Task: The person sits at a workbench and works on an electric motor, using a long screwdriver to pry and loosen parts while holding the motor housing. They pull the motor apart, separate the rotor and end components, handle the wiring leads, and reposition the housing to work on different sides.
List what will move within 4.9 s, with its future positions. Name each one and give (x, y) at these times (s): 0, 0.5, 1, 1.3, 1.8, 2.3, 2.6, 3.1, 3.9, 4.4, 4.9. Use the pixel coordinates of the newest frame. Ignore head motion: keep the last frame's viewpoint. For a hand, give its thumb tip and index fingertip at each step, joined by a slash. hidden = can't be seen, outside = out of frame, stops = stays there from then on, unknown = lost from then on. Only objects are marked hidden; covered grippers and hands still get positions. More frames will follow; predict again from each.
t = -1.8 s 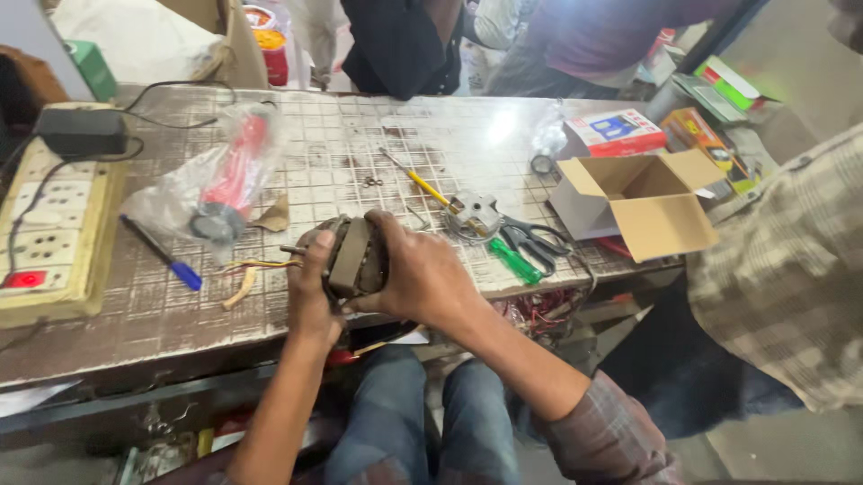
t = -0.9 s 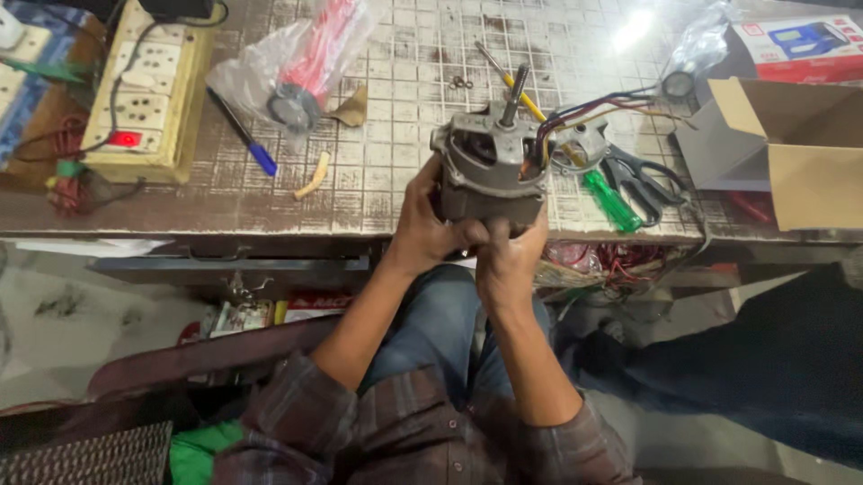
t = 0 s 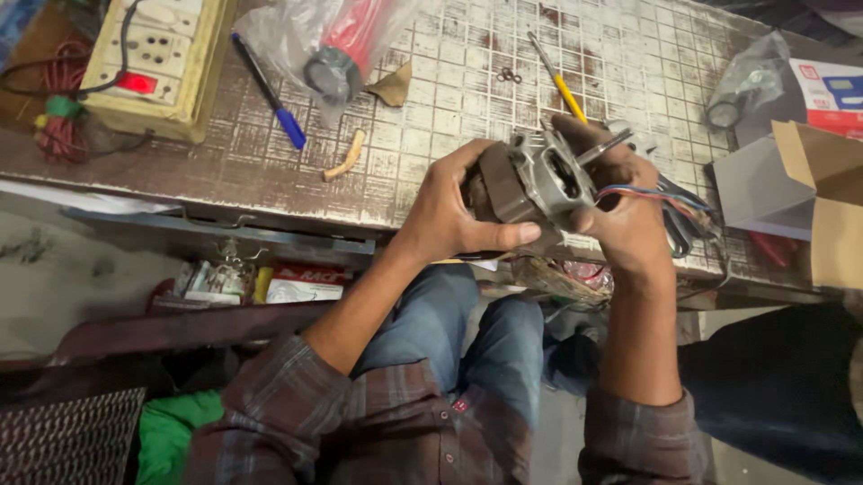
grey electric motor with shaft and wires: (531, 182) (519, 182) (498, 172) (500, 170) (485, 148) (489, 156) (489, 153) (501, 174) (487, 196) (485, 203) (485, 203)
left hand: (530, 234)/(518, 162) (514, 222)/(513, 161) (480, 181)/(476, 116) (482, 175)/(479, 115) (442, 121)/(496, 119) (439, 114)/(497, 119) (441, 113)/(496, 122) (500, 222)/(485, 92) (496, 251)/(505, 153) (490, 263)/(504, 149) (491, 259)/(501, 152)
right hand: (575, 221)/(563, 127) (537, 194)/(548, 132) (522, 178)/(528, 139) (522, 173)/(530, 135) (468, 230)/(543, 103) (462, 225)/(544, 117) (465, 218)/(548, 117) (485, 226)/(549, 134) (471, 241)/(522, 144) stops

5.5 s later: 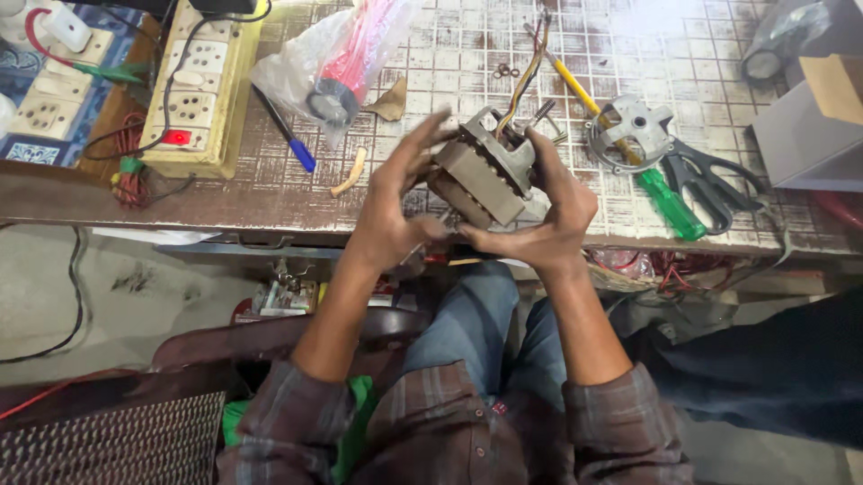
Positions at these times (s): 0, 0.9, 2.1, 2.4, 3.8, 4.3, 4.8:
grey electric motor with shaft and wires: (484, 170) (518, 185) (488, 181) (497, 183) (514, 184) (512, 187) (502, 192)
left hand: (481, 248)/(443, 105) (516, 262)/(467, 102) (483, 240)/(480, 126) (493, 249)/(484, 126) (514, 246)/(508, 133) (509, 244)/(507, 135) (510, 251)/(506, 126)
right hand: (460, 224)/(530, 128) (572, 228)/(606, 102) (494, 177)/(514, 131) (509, 184)/(519, 130) (523, 195)/(547, 130) (530, 190)/(554, 135) (519, 222)/(525, 130)

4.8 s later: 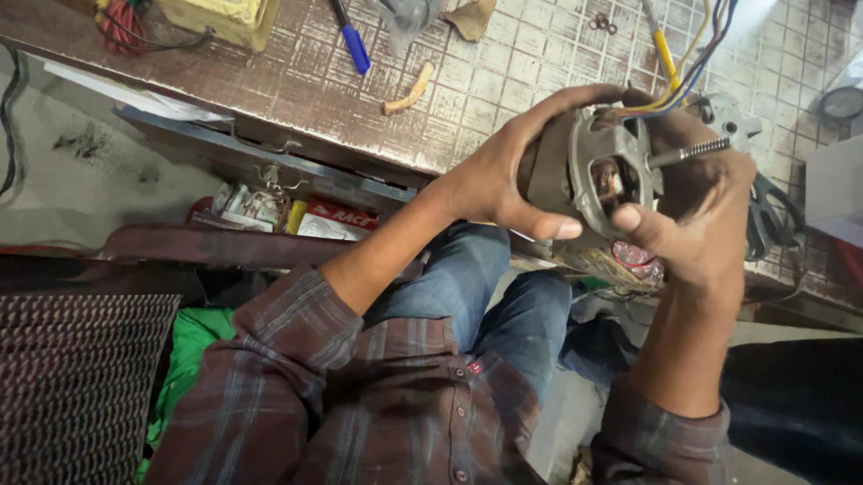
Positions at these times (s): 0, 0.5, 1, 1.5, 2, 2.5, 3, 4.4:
grey electric motor with shaft and wires: (587, 170) (589, 172) (597, 175) (589, 173) (593, 178) (592, 186) (596, 185) (600, 163)
left hand: (568, 233)/(605, 97) (575, 236)/(606, 93) (574, 227)/(612, 107) (569, 228)/(606, 120) (571, 225)/(609, 120) (569, 230)/(613, 125) (576, 230)/(622, 125) (576, 228)/(620, 109)
right hand: (622, 212)/(635, 109) (622, 209)/(641, 117) (629, 189)/(653, 116) (629, 205)/(634, 119) (630, 197)/(638, 122) (634, 209)/(636, 145) (642, 207)/(640, 143) (599, 213)/(631, 138)

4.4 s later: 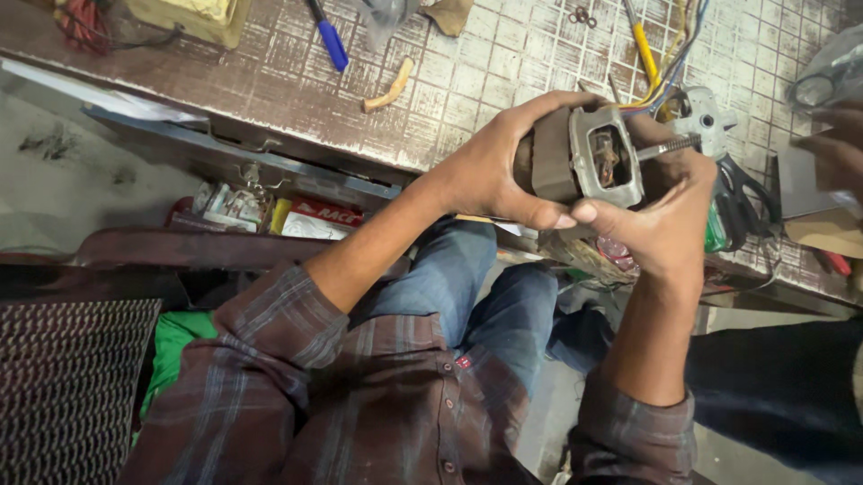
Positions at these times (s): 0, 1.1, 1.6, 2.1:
grey electric motor with shaft and wires: (580, 158) (567, 167) (564, 160) (548, 172)
left hand: (557, 223)/(598, 103) (543, 210)/(585, 126) (550, 220)/(582, 119) (534, 226)/(577, 126)
right hand: (579, 207)/(609, 132) (574, 183)/(594, 140) (560, 174)/(595, 128) (543, 194)/(576, 141)

